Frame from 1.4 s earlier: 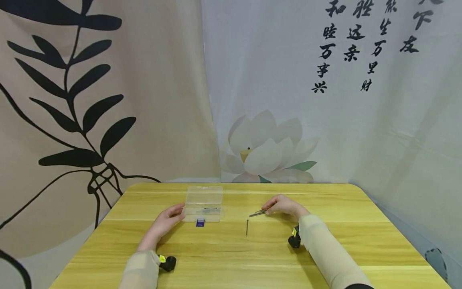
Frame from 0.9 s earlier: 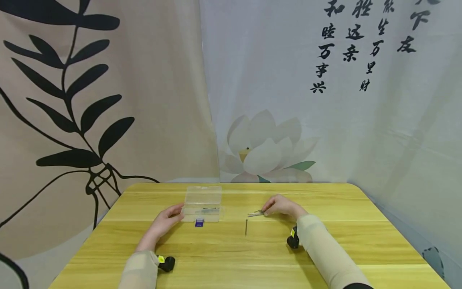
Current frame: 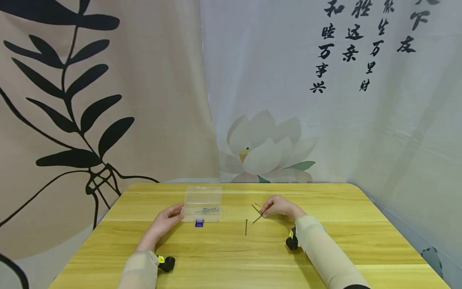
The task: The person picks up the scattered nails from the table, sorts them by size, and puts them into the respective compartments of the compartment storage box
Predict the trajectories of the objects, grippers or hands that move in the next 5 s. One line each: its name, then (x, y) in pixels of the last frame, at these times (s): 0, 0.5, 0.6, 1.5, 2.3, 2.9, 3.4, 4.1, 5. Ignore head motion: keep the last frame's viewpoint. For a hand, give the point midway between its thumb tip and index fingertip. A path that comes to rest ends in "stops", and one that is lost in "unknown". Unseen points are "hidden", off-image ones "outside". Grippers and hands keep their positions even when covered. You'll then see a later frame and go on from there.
long silver nail: (258, 218) (258, 218) (258, 219) (262, 204) (255, 193) (250, 190) (239, 195) (213, 200) (204, 207)
right hand: (258, 214) (259, 213) (259, 213) (260, 198) (257, 188) (251, 186) (239, 190) (215, 195) (206, 202)

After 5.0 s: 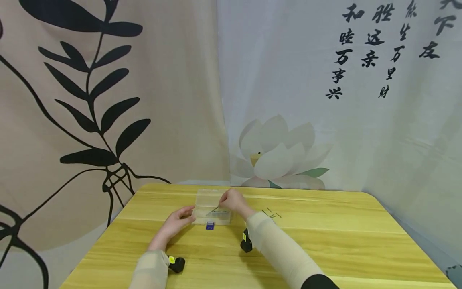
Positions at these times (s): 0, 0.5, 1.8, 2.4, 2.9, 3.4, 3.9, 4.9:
right hand: (216, 205) (226, 201) (267, 219) (267, 218) (266, 217) (266, 216) (267, 215) (269, 210)

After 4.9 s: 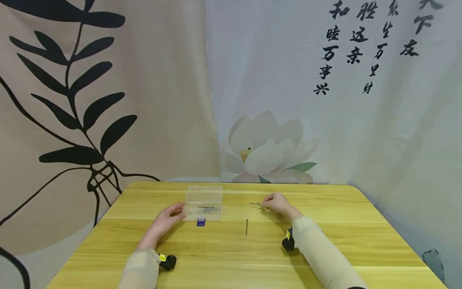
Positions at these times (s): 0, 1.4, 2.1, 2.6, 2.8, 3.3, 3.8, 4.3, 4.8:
long dark nail: (256, 204) (250, 192) (223, 197) (214, 199) (213, 200) (209, 206) stops
right hand: (259, 206) (254, 192) (227, 197) (217, 199) (215, 201) (214, 204) (214, 206) (224, 201) (239, 208)

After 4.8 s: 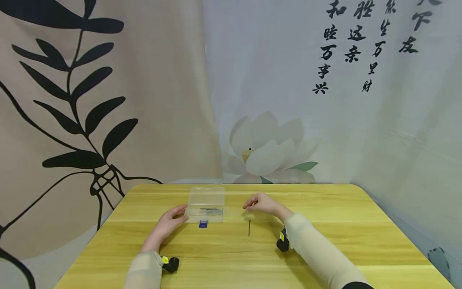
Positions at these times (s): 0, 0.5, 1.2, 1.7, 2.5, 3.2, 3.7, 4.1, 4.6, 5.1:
long dark nail: (249, 228) (249, 228) (250, 228) (249, 228) (250, 230) (246, 228) (247, 214) (248, 206) (238, 203) (220, 198)
right hand: (241, 208) (244, 215) (245, 220) (245, 222) (246, 222) (245, 222) (247, 208) (248, 200) (238, 197) (223, 193)

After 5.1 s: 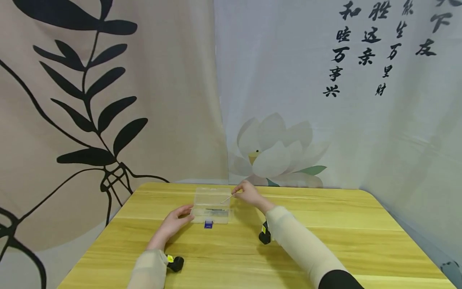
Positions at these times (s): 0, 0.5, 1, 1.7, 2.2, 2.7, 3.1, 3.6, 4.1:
long dark nail: (226, 199) (220, 201) (214, 206) (215, 207) hidden hidden hidden hidden hidden
right hand: (228, 195) (221, 197) (215, 202) (214, 204) (220, 201) (245, 195) (267, 198) (274, 210) (275, 209)

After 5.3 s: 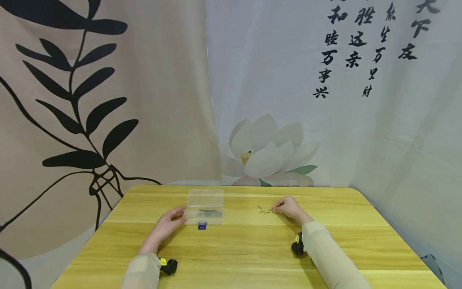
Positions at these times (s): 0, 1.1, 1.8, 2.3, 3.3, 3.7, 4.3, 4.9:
short dark nail: (271, 210) (260, 196) (250, 198) (243, 200) (226, 204) (219, 208) (216, 212) hidden
right hand: (268, 209) (257, 196) (247, 197) (240, 199) (222, 204) (216, 207) (214, 214) (221, 204)

